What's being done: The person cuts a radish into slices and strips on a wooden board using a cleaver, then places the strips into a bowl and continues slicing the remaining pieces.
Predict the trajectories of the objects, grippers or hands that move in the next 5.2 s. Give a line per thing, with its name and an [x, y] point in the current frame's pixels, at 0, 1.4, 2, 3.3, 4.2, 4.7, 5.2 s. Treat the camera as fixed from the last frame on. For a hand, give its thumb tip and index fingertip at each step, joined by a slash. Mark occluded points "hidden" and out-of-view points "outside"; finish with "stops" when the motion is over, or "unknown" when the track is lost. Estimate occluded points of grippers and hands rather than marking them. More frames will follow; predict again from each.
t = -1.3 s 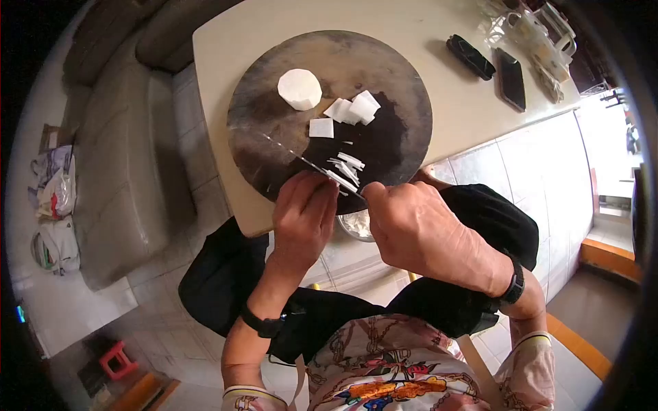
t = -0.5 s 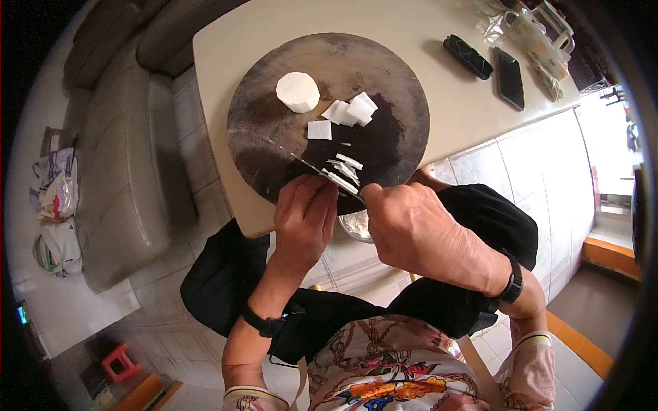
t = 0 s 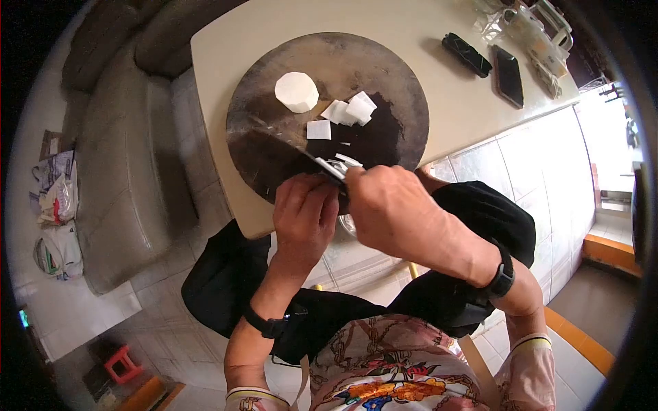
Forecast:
steel cleaver with black handle: [308, 158] [319, 160] [323, 160] [324, 160] [317, 175] [315, 171] [297, 186]
left hand: [331, 195]/[332, 186] [328, 203]/[330, 188] [329, 203]/[329, 188] [318, 201]/[314, 188] [321, 201]/[321, 185] [322, 199]/[321, 189] [323, 204]/[319, 192]
right hand: [358, 208]/[364, 202] [376, 211]/[382, 204] [371, 210]/[377, 206] [380, 208]/[386, 204] [377, 221]/[383, 213] [377, 218]/[381, 211] [363, 230]/[363, 221]

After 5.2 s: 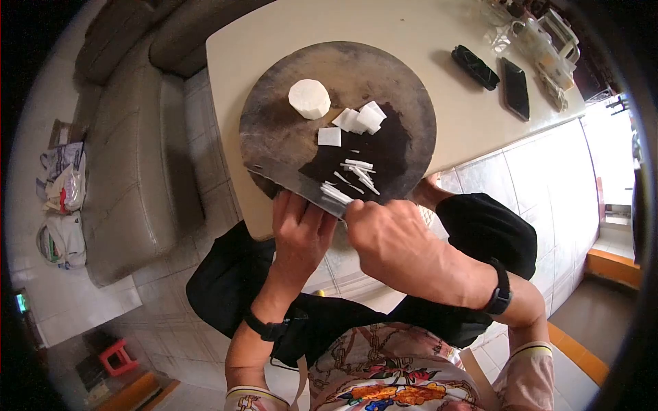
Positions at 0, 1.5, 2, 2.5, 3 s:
steel cleaver with black handle: [306, 189] [312, 192] [314, 190] [328, 168] [332, 170]
right hand: [369, 235]/[369, 226] [374, 241]/[375, 228] [378, 241]/[377, 226] [375, 217]/[380, 212] [386, 221]/[389, 210]

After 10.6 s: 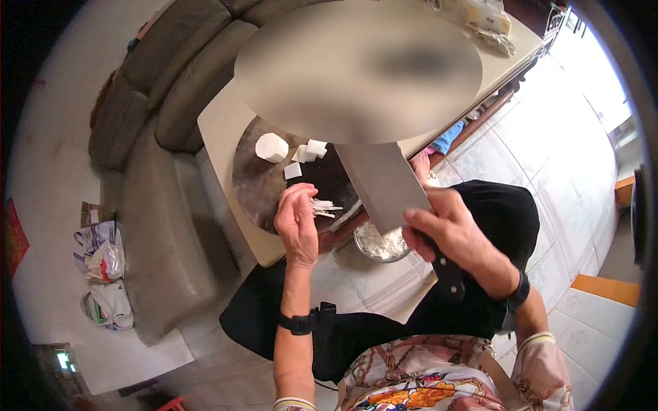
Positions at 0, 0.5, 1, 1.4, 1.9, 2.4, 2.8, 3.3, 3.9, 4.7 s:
steel cleaver with black handle: [389, 195] [381, 216] [333, 241] [416, 264] [415, 253] [416, 245] [413, 242] [409, 237] stops
bunch of white radish strips: [324, 208] [314, 209] [302, 220] [382, 240] [398, 236] hidden hidden hidden hidden hidden
square white radish slice: [292, 171] [292, 171] [292, 171] [292, 171] [292, 171] [292, 171] [292, 171] [292, 171] [295, 170] [308, 208]
left hand: [308, 194]/[313, 194] [272, 206]/[285, 189] [260, 216]/[280, 187] [384, 237]/[378, 212] [393, 232]/[396, 218] [374, 224]/[370, 216] [371, 232]/[370, 232] [392, 249]/[391, 245] [310, 174]/[298, 164] [309, 203]/[299, 180]
right hand: [408, 213]/[414, 237] [398, 254]/[402, 275] [348, 268]/[356, 286] [430, 293]/[436, 309] [418, 269]/[420, 281] [419, 261]/[420, 268] [415, 254]/[416, 260] [411, 250]/[410, 257] stops

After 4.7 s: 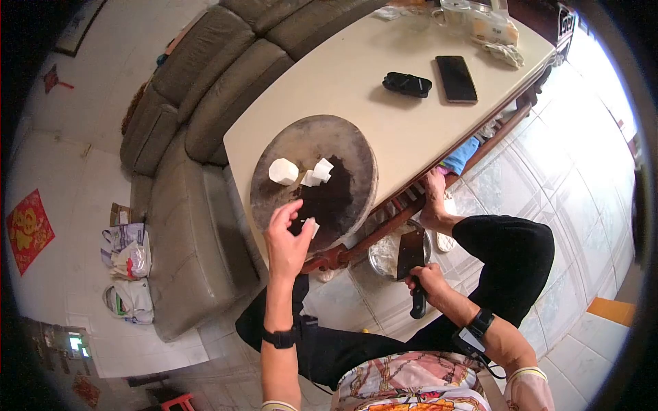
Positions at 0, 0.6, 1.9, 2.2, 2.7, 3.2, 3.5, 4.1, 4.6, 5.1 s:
square white radish slice: hidden [306, 177] [319, 216] stops
square white radish slice: hidden hidden hidden [309, 184] [308, 184] [306, 181] [323, 199] [329, 206] stops
square white radish slice: hidden hidden hidden hidden hidden hidden [313, 186] [322, 190] [340, 197] [339, 194]
left hand: [311, 224]/[303, 203] [308, 181]/[305, 172] [319, 227]/[314, 217] [315, 218]/[308, 207] [305, 193]/[301, 178] [302, 185]/[297, 173] [316, 193]/[316, 179] [321, 195]/[323, 186] [336, 194]/[345, 191] [328, 201]/[326, 186]

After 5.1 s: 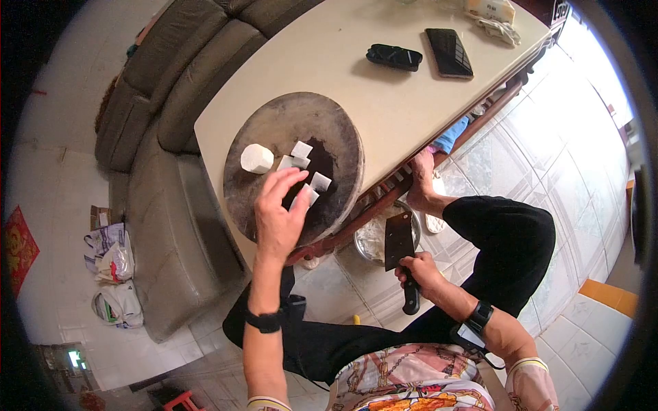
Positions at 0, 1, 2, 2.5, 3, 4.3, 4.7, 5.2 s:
steel cleaver with black handle: [399, 245] [397, 246] [396, 246] [396, 247] [396, 247] [398, 245] [405, 244] [406, 196]
left hand: [309, 190]/[306, 173] [325, 193]/[306, 176] [298, 225]/[273, 206] [304, 223]/[289, 207] [306, 220]/[289, 207] [320, 187]/[304, 168] [305, 190]/[287, 173] [252, 200]/[252, 193]
right hand: [401, 261]/[399, 267] [400, 261]/[399, 268] [399, 263]/[397, 268] [400, 263]/[399, 268] [399, 263]/[398, 268] [402, 260]/[399, 267] [409, 260]/[406, 266] [418, 241]/[419, 258]

